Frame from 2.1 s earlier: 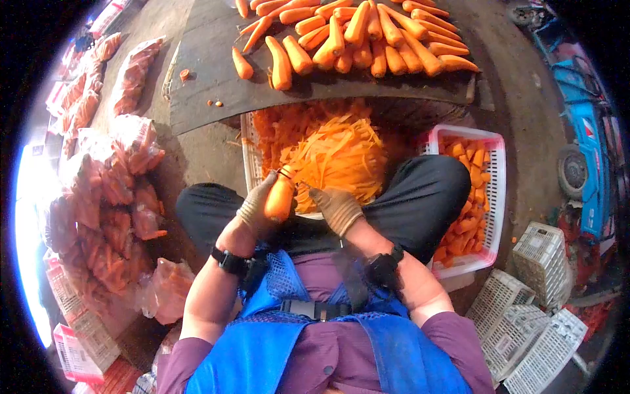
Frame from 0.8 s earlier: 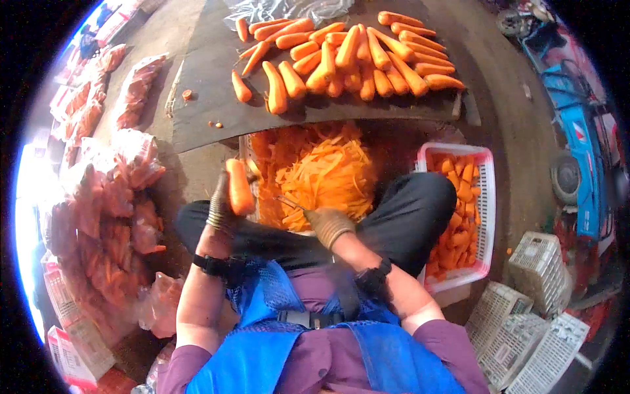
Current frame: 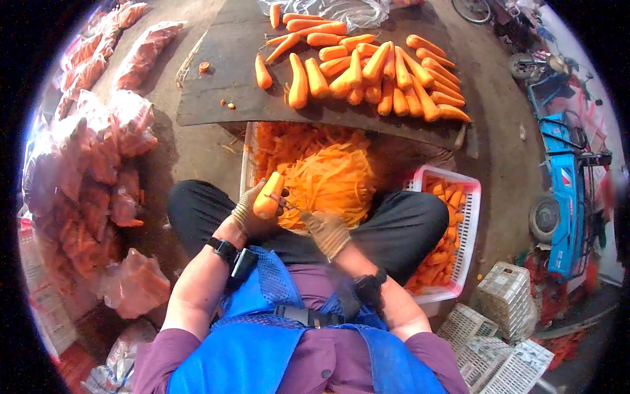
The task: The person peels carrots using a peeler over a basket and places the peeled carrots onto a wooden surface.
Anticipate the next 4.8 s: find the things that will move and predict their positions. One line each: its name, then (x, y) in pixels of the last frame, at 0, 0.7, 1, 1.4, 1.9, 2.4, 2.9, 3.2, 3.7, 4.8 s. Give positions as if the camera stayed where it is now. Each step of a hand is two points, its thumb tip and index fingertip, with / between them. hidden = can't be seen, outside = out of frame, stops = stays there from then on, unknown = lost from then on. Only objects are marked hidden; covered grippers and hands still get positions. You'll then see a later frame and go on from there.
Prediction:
thick blunt carrot: (269, 195) (260, 199) (248, 225) (260, 205) (287, 190) (276, 226) (283, 191) (279, 222) (276, 192) (282, 195)
metal vegetable peeler: (285, 205) (267, 209) (269, 208) (291, 192) (294, 201) (299, 188) (290, 202) (300, 200) (281, 205) (287, 204)
left hand: (265, 177)/(282, 188) (255, 178)/(273, 187) (245, 198)/(263, 210) (259, 180)/(276, 188) (283, 171)/(297, 184) (277, 198)/(290, 212) (282, 173)/(293, 185) (281, 194)/(294, 208) (269, 171)/(285, 181) (283, 173)/(296, 186)
right hand: (303, 216)/(314, 227) (281, 216)/(294, 223) (281, 212)/(286, 214) (304, 202)/(310, 218) (309, 212)/(316, 225) (314, 201)/(317, 215) (307, 213)/(312, 227) (313, 203)/(319, 218) (299, 216)/(306, 225) (304, 213)/(313, 226)

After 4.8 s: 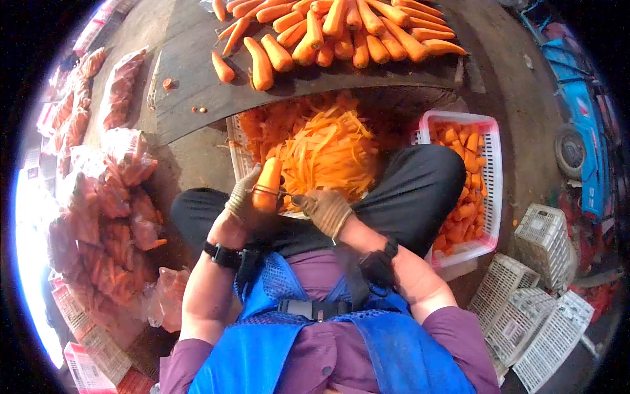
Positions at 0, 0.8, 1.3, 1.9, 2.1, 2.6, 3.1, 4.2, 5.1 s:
thick blunt carrot: (267, 185) (265, 180) (268, 184) (254, 198) (260, 183) (259, 220) (263, 180) (263, 177) (256, 193)
metal vegetable peeler: (275, 193) (275, 188) (276, 187) (276, 179) (269, 189) (283, 169) (273, 187) (273, 192) (273, 185)
left hand: (261, 163)/(279, 171) (258, 164)/(275, 166) (260, 163)/(276, 172) (247, 175)/(265, 180) (251, 165)/(271, 170) (249, 191)/(272, 197) (254, 162)/(271, 167) (255, 162)/(273, 165) (246, 168)/(264, 175)
right hand: (292, 199)/(310, 208) (294, 198)/(309, 207) (293, 196)/(308, 206) (298, 190)/(312, 203) (293, 197)/(308, 207) (300, 180)/(312, 194) (295, 195)/(308, 207) (292, 198)/(303, 208) (298, 193)/(309, 206)

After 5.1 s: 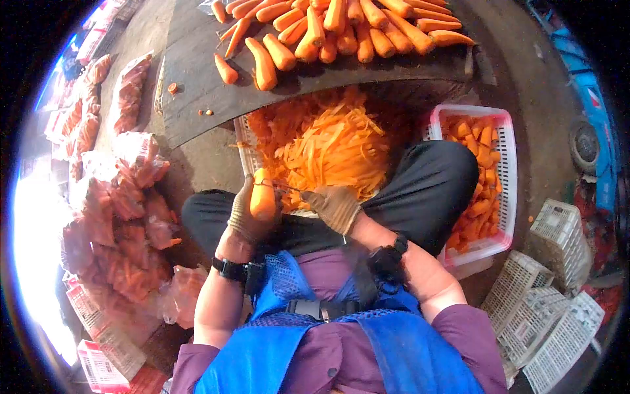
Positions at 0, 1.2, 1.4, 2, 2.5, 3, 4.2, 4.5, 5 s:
thick blunt carrot: (263, 195) (260, 213) (255, 199) (271, 184) (265, 231) (200, 135) (205, 68) stops
small tapered carrot: (225, 69) (225, 69) (225, 69) (225, 69) (225, 69) (225, 69) (224, 61) (228, 95) (262, 210)
metal vegetable peeler: (280, 186) hidden hidden (285, 191) (291, 173) (297, 177) (295, 176) (303, 176) (299, 180)
left hand: (251, 170)/(270, 177) (246, 187)/(274, 189) (245, 182)/(268, 185) (259, 166)/(276, 172) (253, 203)/(278, 212) (200, 120)/(204, 123) (230, 61)/(219, 63) (225, 121)/(222, 120) (251, 207)/(271, 207)
right hand: (304, 195)/(317, 206) (312, 190)/(314, 186) (306, 200)/(317, 195) (303, 200)/(321, 208) (312, 184)/(326, 197) (312, 191)/(324, 196) (312, 193)/(320, 197) (324, 199)/(319, 189) (311, 188)/(324, 200)

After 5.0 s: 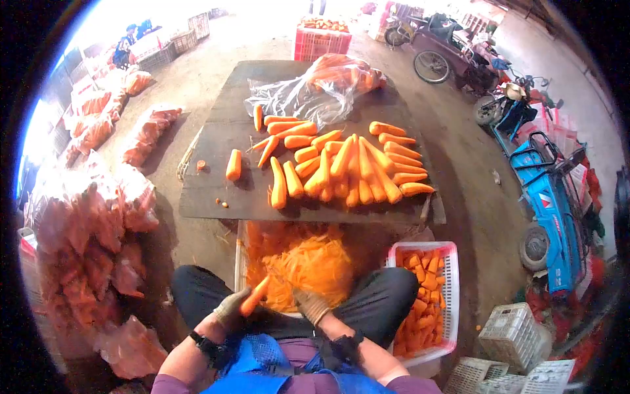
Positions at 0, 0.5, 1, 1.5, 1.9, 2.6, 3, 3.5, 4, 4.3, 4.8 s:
small tapered carrot: (255, 295) (263, 275) (268, 274) (254, 292) (271, 270) (260, 286) (270, 275) (256, 295) (270, 274) (266, 304) (266, 276)
metal vegetable peeler: (285, 283) (284, 279) (273, 287) (275, 281) (272, 285) (279, 280) (276, 285) (277, 280) (276, 283) (285, 274) (275, 283)
left hand: (250, 290)/(263, 295) (262, 263)/(275, 277) (264, 262)/(276, 272) (250, 280)/(262, 288) (267, 261)/(282, 267) (260, 273)/(272, 281) (268, 265)/(280, 269) (254, 284)/(263, 292) (267, 264)/(278, 269) (265, 285)/(275, 299) (266, 266)/(275, 271)

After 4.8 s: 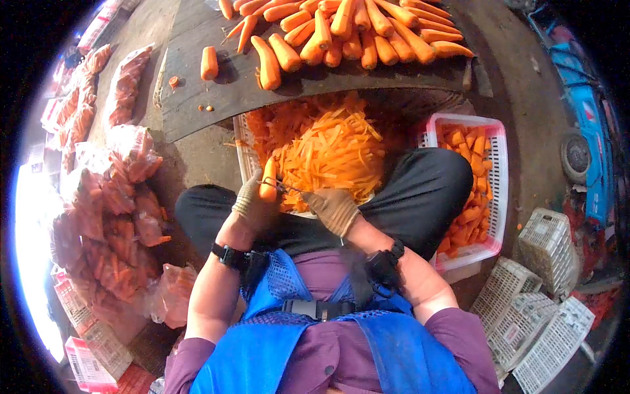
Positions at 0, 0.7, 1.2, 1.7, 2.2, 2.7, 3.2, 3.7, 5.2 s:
small tapered carrot: (269, 180) (262, 200) (273, 178) (259, 195) (275, 182) (261, 187) (278, 206) (265, 182) (265, 185)
metal vegetable peeler: (282, 186) (283, 181) (283, 188) (285, 179) (287, 186) (280, 184) (293, 175) (281, 189) (284, 179)
left hand: (265, 167)/(280, 170) (253, 184)/(264, 183) (269, 162)/(285, 165) (261, 192)/(265, 187) (268, 168)/(284, 177) (252, 169)/(271, 180) (273, 185)/(287, 194) (262, 177)/(273, 182) (264, 176)/(275, 180)
right hand: (304, 195)/(314, 207) (304, 191)/(315, 204) (304, 195)/(318, 206) (306, 192)/(317, 203) (305, 195)/(316, 203) (305, 197)/(317, 206) (312, 189)/(324, 198) (304, 197)/(316, 206) (307, 190)/(321, 201)

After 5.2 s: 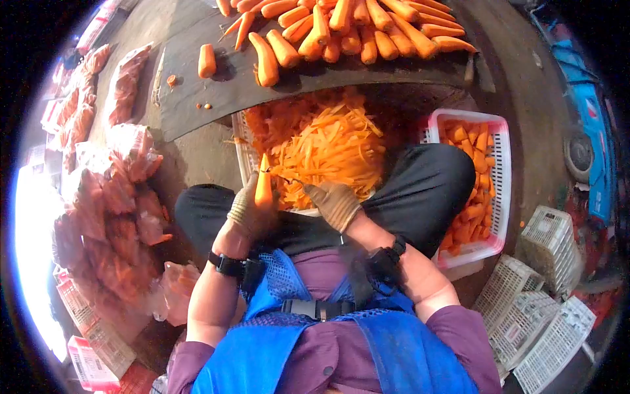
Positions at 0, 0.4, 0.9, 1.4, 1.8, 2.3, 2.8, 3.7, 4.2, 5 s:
small tapered carrot: (264, 183) (273, 170) (262, 191) (275, 180) (265, 216) (282, 228) (212, 165) (234, 74) stops
stubby carrot: (280, 7) (280, 7) (280, 7) (280, 7) (280, 7) (280, 7) (280, 7) (280, 7) (274, 3) (250, 234)
metal vegetable peeler: (282, 176) (284, 179) (285, 175) (285, 183) (289, 170) (292, 183) (298, 176) (297, 164) (303, 165) (296, 174)
left hand: (262, 174)/(274, 178) (267, 160)/(279, 167) (255, 174)/(271, 184) (270, 166)/(282, 175) (259, 197)/(276, 209) (280, 215)/(288, 220) (215, 152)/(222, 161) (276, 2)/(273, 1) (268, 9)/(265, 6) (229, 222)/(258, 215)
right hand: (305, 187)/(321, 198) (305, 189)/(318, 201) (305, 186)/(318, 198) (304, 195)/(319, 201) (311, 183)/(322, 195) (317, 200)/(329, 210) (319, 195)/(325, 196) (308, 188)/(308, 172) (314, 177)/(318, 181) (313, 193)/(314, 196)

